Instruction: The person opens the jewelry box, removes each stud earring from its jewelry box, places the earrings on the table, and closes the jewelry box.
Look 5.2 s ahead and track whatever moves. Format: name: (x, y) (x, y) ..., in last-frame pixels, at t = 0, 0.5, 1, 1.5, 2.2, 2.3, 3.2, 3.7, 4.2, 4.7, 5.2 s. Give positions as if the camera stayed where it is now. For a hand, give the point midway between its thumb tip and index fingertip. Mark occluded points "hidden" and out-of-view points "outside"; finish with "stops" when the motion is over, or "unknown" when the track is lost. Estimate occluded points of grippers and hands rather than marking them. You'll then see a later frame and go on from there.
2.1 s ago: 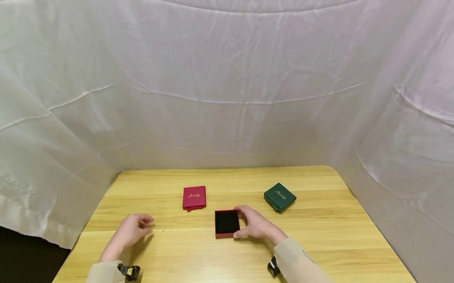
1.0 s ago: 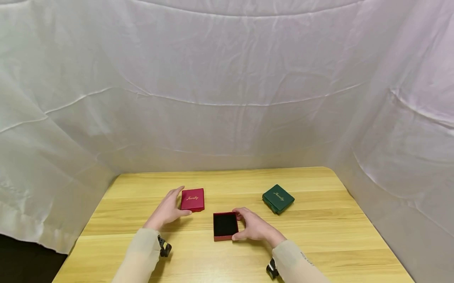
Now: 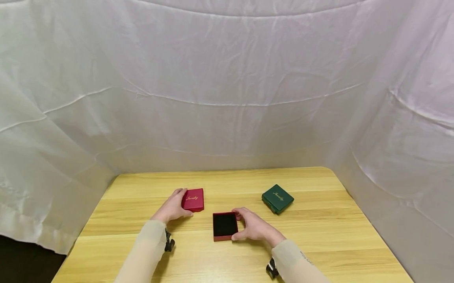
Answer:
red jewelry box lid with gold lettering: (192, 200) (193, 201) (194, 202) (202, 198) (213, 212) (214, 215) (226, 219) stops
left hand: (191, 200) (191, 203) (192, 204) (201, 201) (211, 213) (213, 215) (222, 220) (219, 221) stops

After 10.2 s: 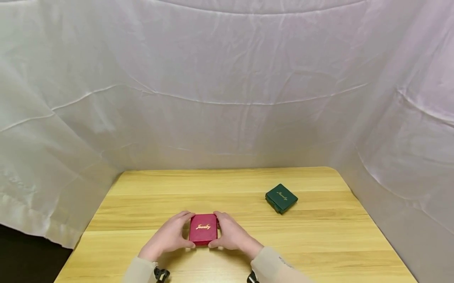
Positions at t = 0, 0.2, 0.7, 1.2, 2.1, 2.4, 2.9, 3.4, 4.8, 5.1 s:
red jewelry box lid with gold lettering: (204, 228) (198, 228) (189, 227) stops
left hand: (197, 229) (192, 228) (183, 227) (179, 228) (179, 224) (184, 219) (205, 215) (228, 216) (254, 219) (256, 216)
right hand: (213, 228) (208, 227) (199, 227) (195, 228) (202, 227) (216, 219) (247, 202) (272, 187) (279, 197) (279, 200)

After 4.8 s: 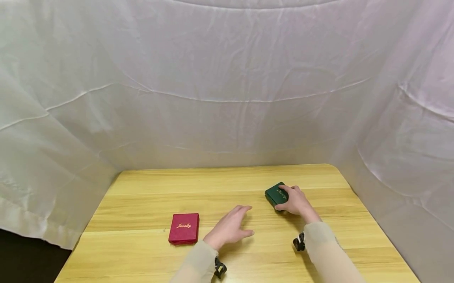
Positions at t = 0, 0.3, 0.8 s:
left hand: (253, 218) (256, 214) (258, 210)

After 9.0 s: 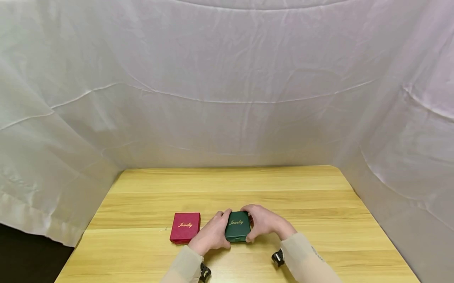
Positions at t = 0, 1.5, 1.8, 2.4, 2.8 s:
green jewelry box lid with gold lettering: (237, 224) (241, 220) (245, 212) (256, 194) (258, 192)
right hand: (244, 226) (249, 219) (253, 212) (264, 195) (266, 194)

